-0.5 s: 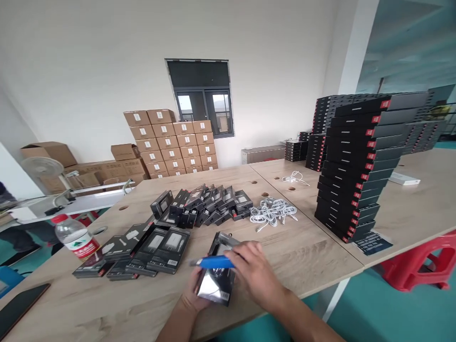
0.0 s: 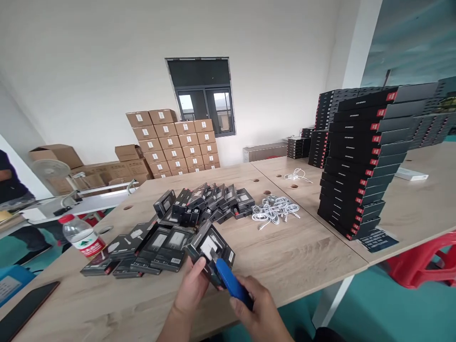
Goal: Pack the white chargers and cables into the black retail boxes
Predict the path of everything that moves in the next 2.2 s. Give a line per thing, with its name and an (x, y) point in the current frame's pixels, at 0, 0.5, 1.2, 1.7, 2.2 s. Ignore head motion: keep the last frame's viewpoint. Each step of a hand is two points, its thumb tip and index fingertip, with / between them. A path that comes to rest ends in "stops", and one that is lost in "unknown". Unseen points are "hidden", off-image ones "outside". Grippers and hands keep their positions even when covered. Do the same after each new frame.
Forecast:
black retail box with white charger: (211, 253) (202, 252) (218, 273) (226, 299) (228, 305)
blue utility knife: (231, 281) (224, 281) (264, 245) (270, 250) (270, 250)
left hand: (205, 254)/(204, 239) (213, 264)/(198, 236) (207, 257)/(219, 253) (225, 308)/(235, 284) (223, 305)/(230, 294)
right hand: (232, 297)/(226, 281) (222, 294)/(221, 290) (252, 257)/(256, 255) (251, 256)/(252, 270) (252, 245)/(258, 258)

